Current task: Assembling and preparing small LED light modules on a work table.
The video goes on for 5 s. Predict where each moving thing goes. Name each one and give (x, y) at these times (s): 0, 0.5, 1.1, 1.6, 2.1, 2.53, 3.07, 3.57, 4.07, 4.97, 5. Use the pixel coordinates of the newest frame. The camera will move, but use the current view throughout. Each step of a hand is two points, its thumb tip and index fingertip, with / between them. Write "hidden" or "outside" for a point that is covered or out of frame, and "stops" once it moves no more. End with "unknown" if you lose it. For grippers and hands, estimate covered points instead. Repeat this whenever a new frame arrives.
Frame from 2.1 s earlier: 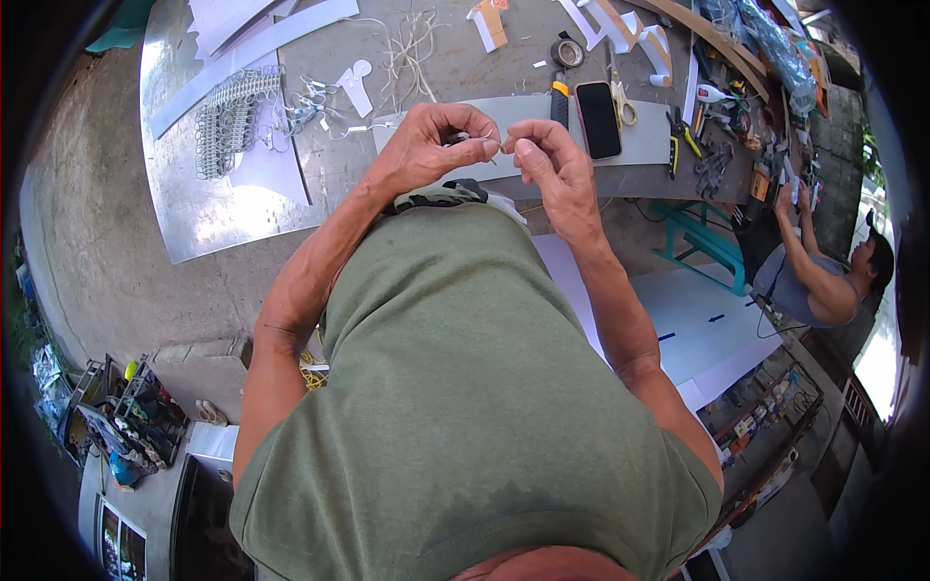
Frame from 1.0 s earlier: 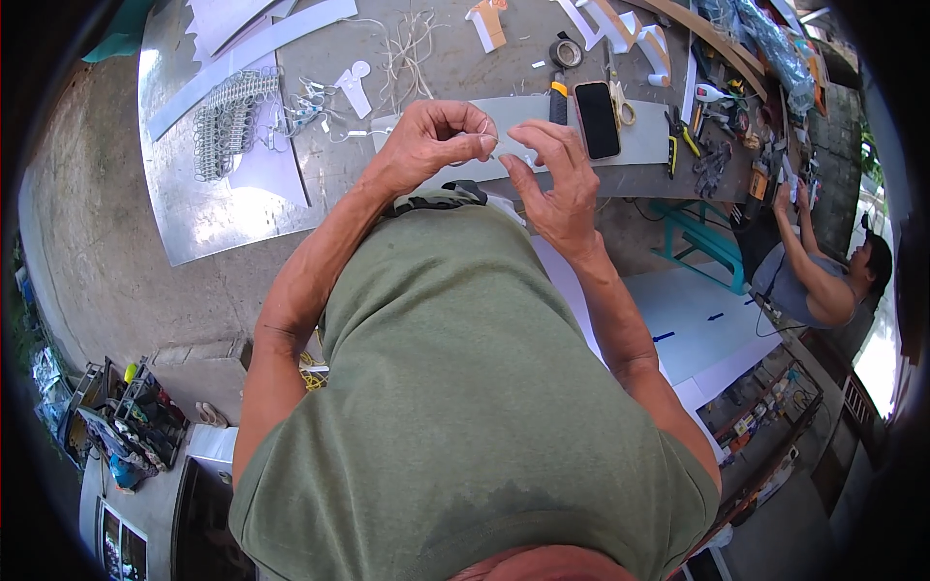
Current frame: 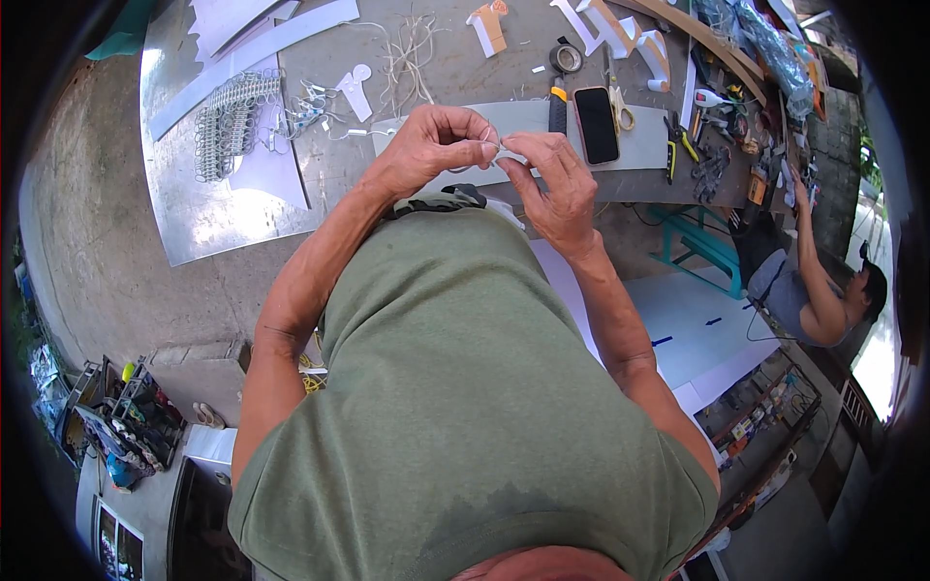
right hand: (507, 160)/(515, 139) (505, 165)/(512, 156) (510, 160)/(511, 147) (507, 173)/(503, 160) (506, 160)/(511, 146) (506, 160)/(505, 161) (505, 161)/(513, 151) (504, 159)/(513, 143) (515, 153)/(518, 142) (511, 148)/(505, 137) (510, 148)/(504, 138)

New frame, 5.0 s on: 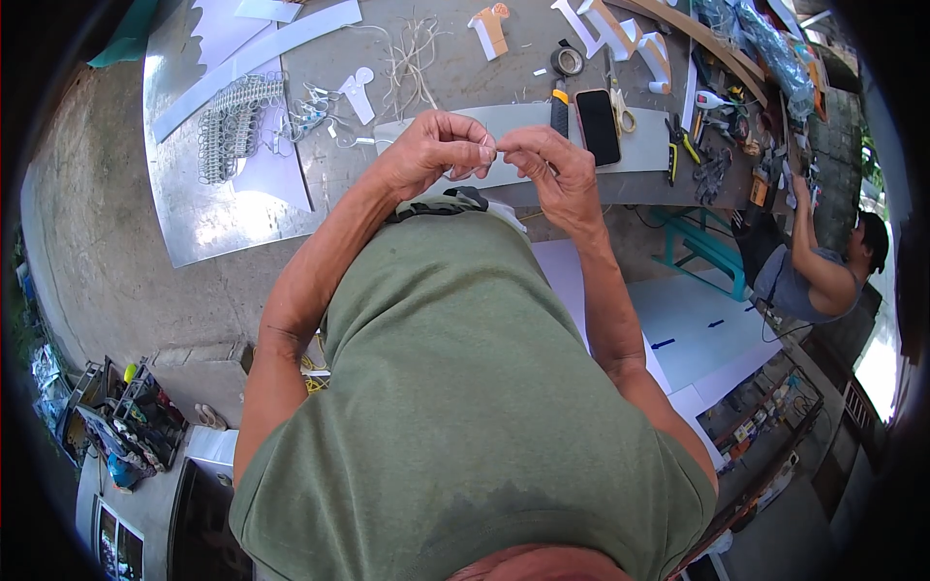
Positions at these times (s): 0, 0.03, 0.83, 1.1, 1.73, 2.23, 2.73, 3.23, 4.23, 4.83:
white wired LED module string: (487, 153) (487, 152) (489, 154) (488, 152) (488, 148) (484, 141) (484, 140) (482, 133) (485, 141) (484, 142)
left hand: (486, 153)/(492, 153) (487, 154)/(492, 154) (495, 158)/(497, 156) (492, 154)/(495, 152) (493, 144)/(496, 144) (488, 129)/(490, 127) (490, 128)/(494, 122) (480, 117)/(482, 120) (480, 144)/(480, 141) (476, 148)/(475, 146)
right hand: (512, 151)/(506, 140) (511, 151)/(505, 140) (506, 155)/(507, 146) (508, 154)/(507, 144) (506, 149)/(509, 138) (502, 152)/(502, 129) (507, 131)/(510, 120) (487, 137)/(502, 126) (513, 127)/(510, 134) (510, 140)/(506, 137)

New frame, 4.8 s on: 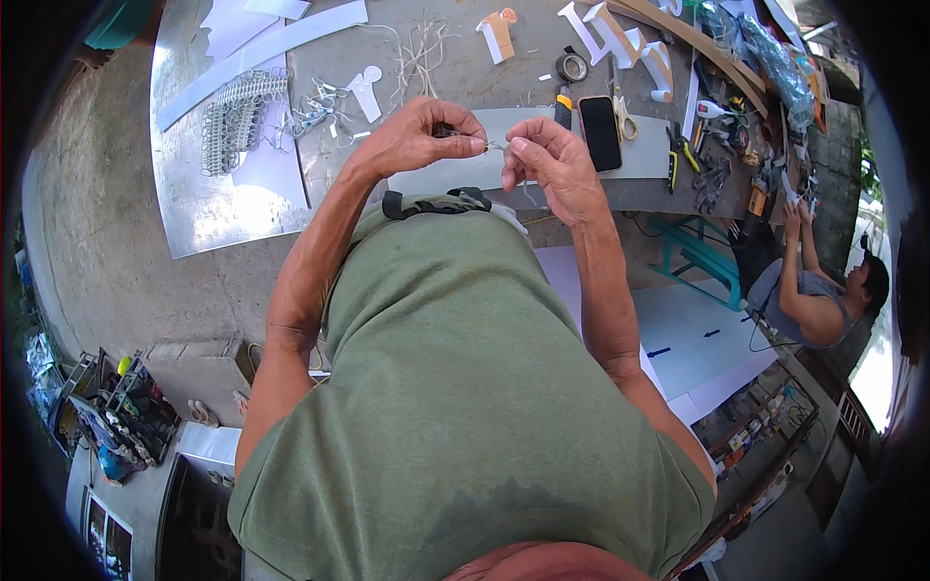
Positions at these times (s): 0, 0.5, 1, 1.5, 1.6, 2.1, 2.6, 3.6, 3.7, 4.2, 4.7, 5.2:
left hand: (480, 149)/(479, 148) (474, 153)/(476, 153) (478, 136)/(483, 139) (483, 121)/(492, 139) (490, 129)/(494, 141) (503, 127)/(498, 136) (496, 129)/(501, 129) (509, 121)/(515, 124) (514, 123)/(519, 126) (508, 122)/(509, 126) (509, 132)/(509, 135) (506, 143)/(504, 139)
right hand: (514, 143)/(510, 140) (501, 154)/(499, 134) (497, 152)/(501, 133) (509, 149)/(510, 140) (509, 146)/(511, 137) (513, 139)/(516, 132) (510, 143)/(512, 137) (531, 127)/(533, 119) (533, 126)/(535, 119) (548, 128)/(550, 118) (531, 141)/(529, 129) (529, 151)/(534, 147)

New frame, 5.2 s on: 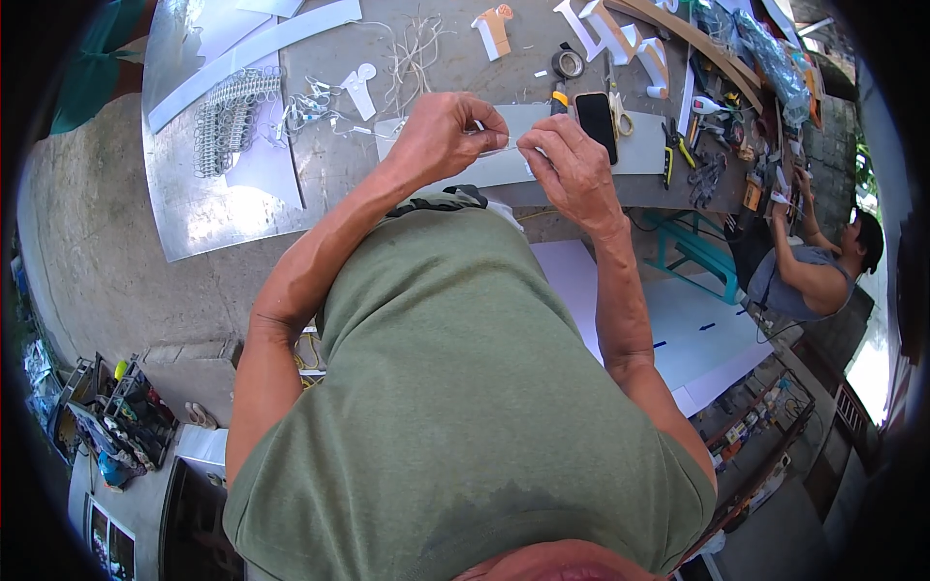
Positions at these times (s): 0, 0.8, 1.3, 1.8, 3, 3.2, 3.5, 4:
left hand: (503, 140)/(501, 136) (503, 154)/(505, 147) (504, 164)/(502, 155) (501, 174)/(501, 163) (498, 160)/(495, 157) stops
right hand: (526, 149)/(531, 144) (523, 159)/(524, 153) (520, 168)/(525, 164) (520, 172)/(523, 165) (515, 166)/(518, 150) (514, 163)/(517, 154) (516, 162)/(519, 157) (522, 161)/(525, 158)

